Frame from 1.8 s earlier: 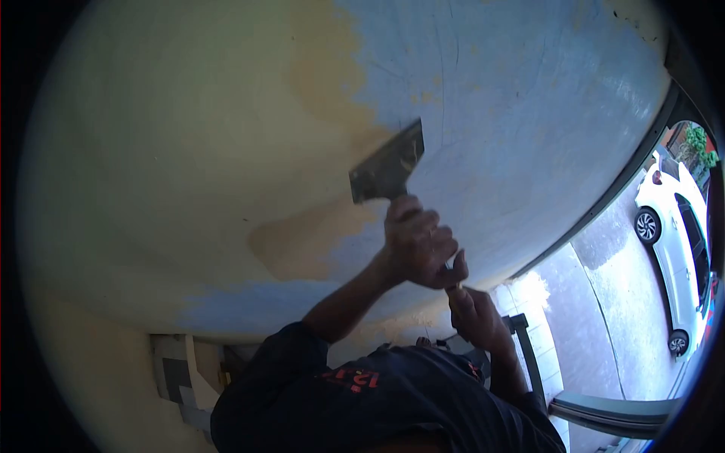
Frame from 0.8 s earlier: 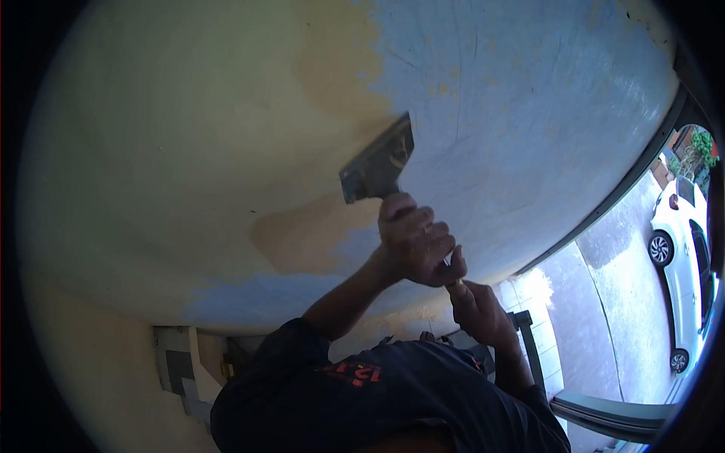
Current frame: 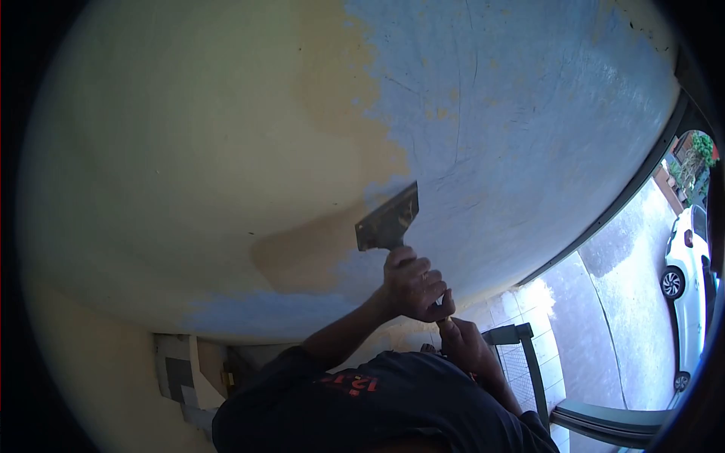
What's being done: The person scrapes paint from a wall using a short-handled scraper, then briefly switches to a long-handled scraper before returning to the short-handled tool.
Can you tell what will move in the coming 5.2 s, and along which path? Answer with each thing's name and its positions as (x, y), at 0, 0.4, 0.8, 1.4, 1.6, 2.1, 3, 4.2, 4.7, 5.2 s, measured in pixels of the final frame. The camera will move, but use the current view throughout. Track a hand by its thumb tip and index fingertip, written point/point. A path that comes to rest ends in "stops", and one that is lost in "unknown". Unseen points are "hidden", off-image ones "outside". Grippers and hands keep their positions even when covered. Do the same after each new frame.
metal paint scraper with yellow and black handle: (390, 223) (383, 226) (382, 237) (370, 219) (384, 246) (372, 232) (364, 222) (370, 250) (357, 231) (355, 247)
left hand: (445, 288)/(428, 294) (443, 303)/(425, 311) (440, 312)/(422, 319) (434, 307)/(417, 313) (445, 323)/(427, 328) (437, 315)/(418, 322) (431, 320)/(410, 326) (424, 331)/(408, 333) (420, 323)/(404, 326) (412, 330)/(398, 333)
right hand: (445, 319)/(444, 336) (442, 333)/(439, 348) (433, 343)/(431, 354) (433, 335)/(430, 355) (441, 348)/(438, 365) (437, 346)/(435, 359) (430, 348)/(423, 367) (423, 354)/(419, 373) (418, 354)/(414, 374) (412, 356)/(409, 370)

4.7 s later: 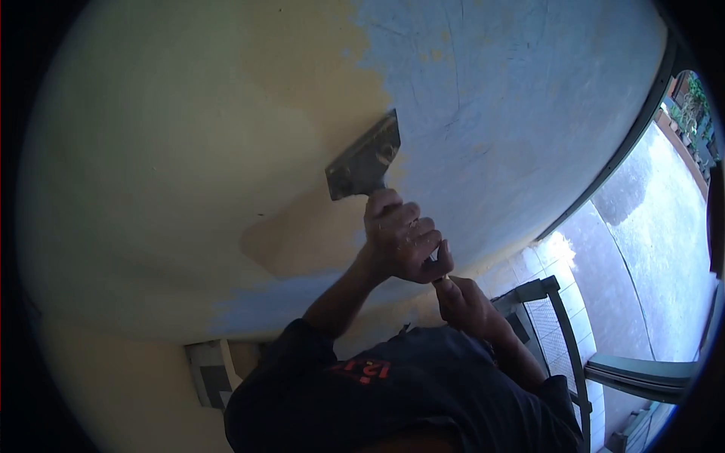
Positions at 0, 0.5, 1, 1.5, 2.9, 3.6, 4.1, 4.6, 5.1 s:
metal paint scraper with yellow and black handle: (366, 164) (366, 182) (369, 186) (352, 171) (355, 148) (361, 139) (361, 167) (342, 139) (343, 150)
left hand: (439, 241)/(424, 247) (433, 254)/(419, 259) (433, 256)/(417, 261) (431, 250)/(412, 260) (436, 238)/(416, 242) (445, 226)/(420, 235) (441, 244)/(417, 251) (432, 227)/(407, 234) (428, 237)/(404, 243)
right hand: (443, 282)/(443, 310) (437, 286)/(438, 307) (435, 291)/(437, 312) (431, 291)/(433, 319) (437, 276)/(435, 312) (445, 270)/(440, 304) (442, 283)/(440, 308) (433, 271)/(433, 301) (433, 285)/(427, 307)

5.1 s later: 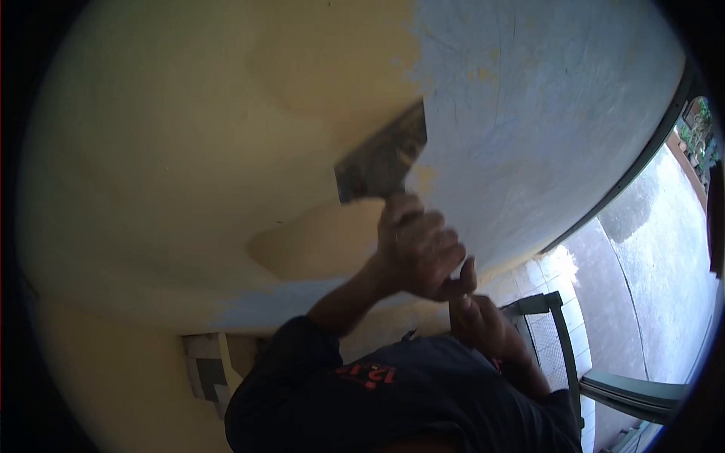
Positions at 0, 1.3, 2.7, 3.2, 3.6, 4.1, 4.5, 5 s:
metal paint scraper with yellow and black handle: (382, 162) (402, 163) (370, 119) (383, 144) (381, 127) (376, 136) (384, 141) (371, 129)
left hand: (463, 256)/(440, 261) (478, 249)/(458, 257) (479, 234)/(453, 242) (464, 258)/(434, 260) (461, 259)/(431, 254) (464, 271)/(429, 266) (469, 263)/(439, 259) (463, 258)/(434, 259)
right hand: (462, 301)/(450, 320) (492, 294)/(472, 304) (485, 292)/(461, 304) (469, 307)/(450, 333) (462, 311)/(445, 345) (466, 322)/(444, 358) (469, 320)/(450, 346) (463, 310)/(446, 336)

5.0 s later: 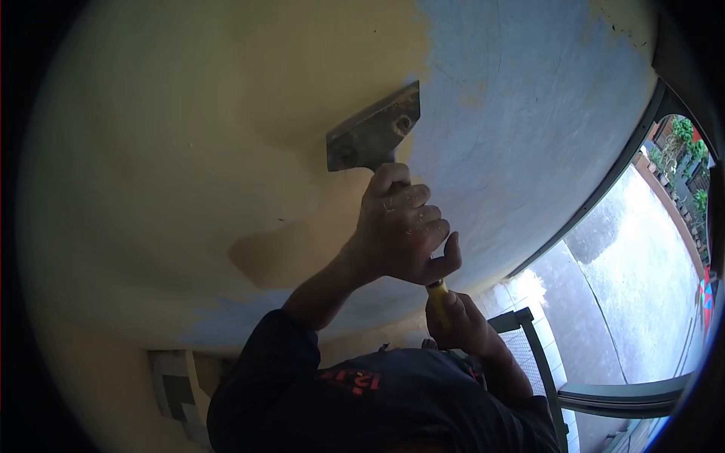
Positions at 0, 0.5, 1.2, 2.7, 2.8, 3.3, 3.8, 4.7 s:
metal paint scraper with yellow and black handle: (374, 136) (369, 167) (373, 174) (378, 147) (381, 144) (381, 134) (386, 129) (373, 140)
left hand: (449, 239)/(424, 242) (434, 256)/(411, 261) (441, 257)/(420, 262) (451, 245)/(426, 250) (455, 237)/(431, 242) (453, 234)/(434, 238) (458, 229)/(438, 235) (452, 234)/(431, 242)
right hand: (449, 292)/(432, 323) (437, 307)/(423, 338) (442, 306)/(430, 339) (458, 297)/(443, 336) (455, 292)/(441, 330) (461, 288)/(444, 327) stops

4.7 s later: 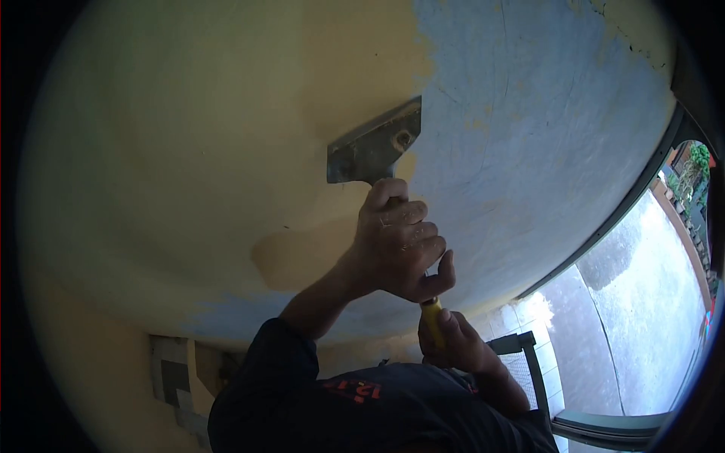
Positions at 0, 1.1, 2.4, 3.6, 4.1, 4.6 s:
metal paint scraper with yellow and black handle: (374, 151) (385, 113) (374, 117) (380, 106) (397, 124) (386, 111)
left hand: (443, 250)/(422, 256) (467, 235)/(438, 238) (447, 246)/(426, 253) (469, 239)/(438, 241) (465, 246)/(441, 249) (472, 240)/(441, 246)
right hand: (448, 303)/(429, 339) (467, 295)/(444, 338) (459, 312)/(434, 353) (476, 311)/(443, 355) (473, 308)/(443, 347) (481, 309)/(451, 352)

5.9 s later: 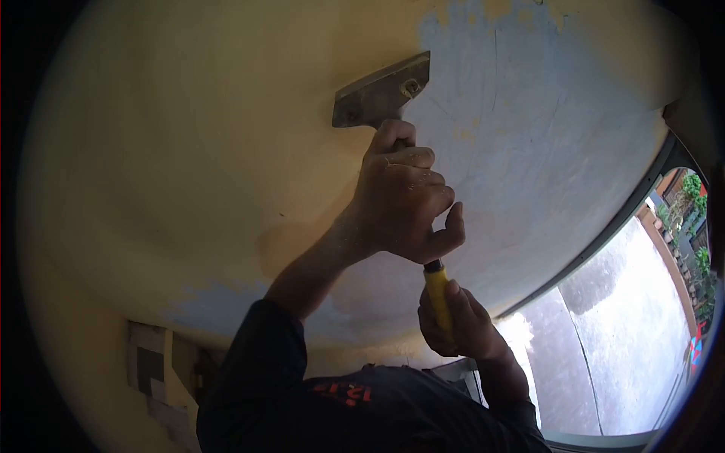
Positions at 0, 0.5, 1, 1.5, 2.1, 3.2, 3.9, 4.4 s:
metal paint scraper with yellow and black handle: (381, 96) (395, 67) (405, 61) (378, 56) (350, 328) (374, 295) (361, 269) (357, 277)
left hand: (452, 197)/(425, 201) (464, 190)/(443, 196) (476, 196)/(454, 204) (445, 195)/(424, 204) (328, 412)/(335, 417) (371, 317)/(401, 316) (353, 306)/(354, 302) (399, 331)/(385, 328)
right hand: (459, 274)/(430, 319) (475, 269)/(444, 310) (492, 278)/(458, 321) (466, 278)/(433, 315) (389, 390)/(399, 390) (408, 374)/(405, 367) (396, 352)/(396, 342) (396, 356)/(395, 348)

